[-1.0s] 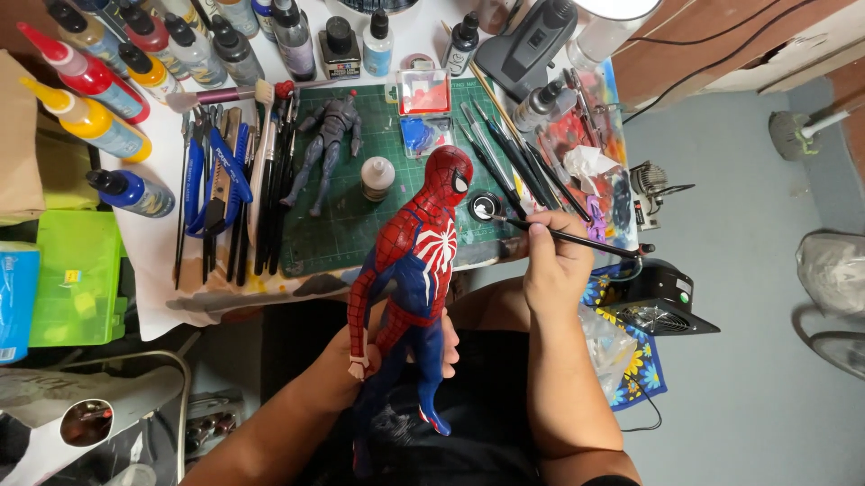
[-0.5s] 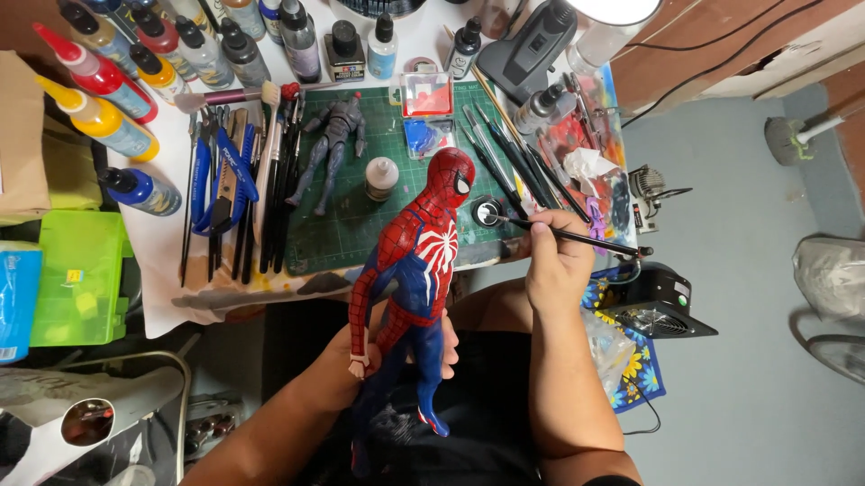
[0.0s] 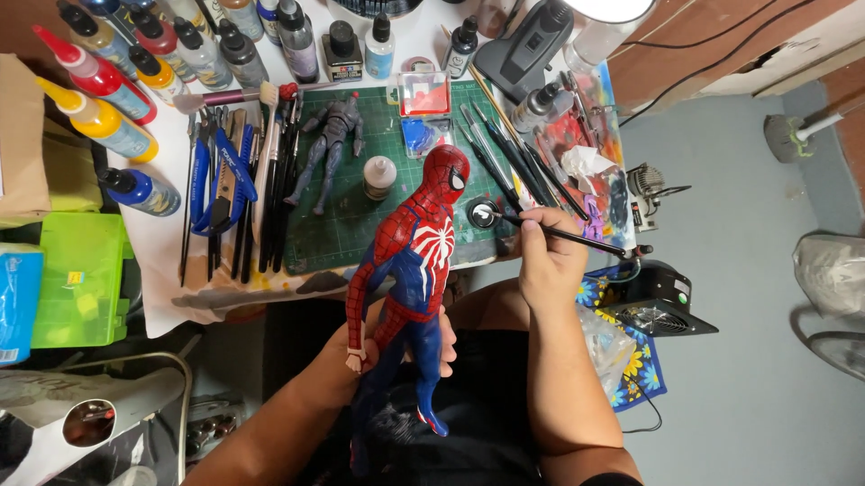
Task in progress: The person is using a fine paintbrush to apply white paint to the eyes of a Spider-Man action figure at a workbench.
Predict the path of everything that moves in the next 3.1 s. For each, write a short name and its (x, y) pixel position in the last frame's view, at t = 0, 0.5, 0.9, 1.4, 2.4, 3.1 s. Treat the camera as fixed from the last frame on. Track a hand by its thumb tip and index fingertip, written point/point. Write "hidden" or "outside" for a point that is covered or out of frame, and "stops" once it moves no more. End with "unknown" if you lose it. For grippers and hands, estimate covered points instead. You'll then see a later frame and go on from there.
red and blue Spider-Man action figure: (409, 292) (410, 293) (409, 294) (415, 292) (445, 366) (457, 373)
fine black-handled paintbrush: (561, 234) (556, 248) (555, 249) (555, 250) (678, 383) (686, 423)
left hand: (328, 293)/(371, 281) (325, 295)/(369, 286) (385, 298)/(434, 288) (395, 325)/(448, 311) (405, 436)/(472, 388) (432, 450)/(481, 409)
right hand: (531, 221)/(524, 218) (535, 233)/(529, 229) (532, 230)/(525, 226) (525, 229)/(517, 226) (641, 363)/(646, 339) (627, 365)/(635, 359)

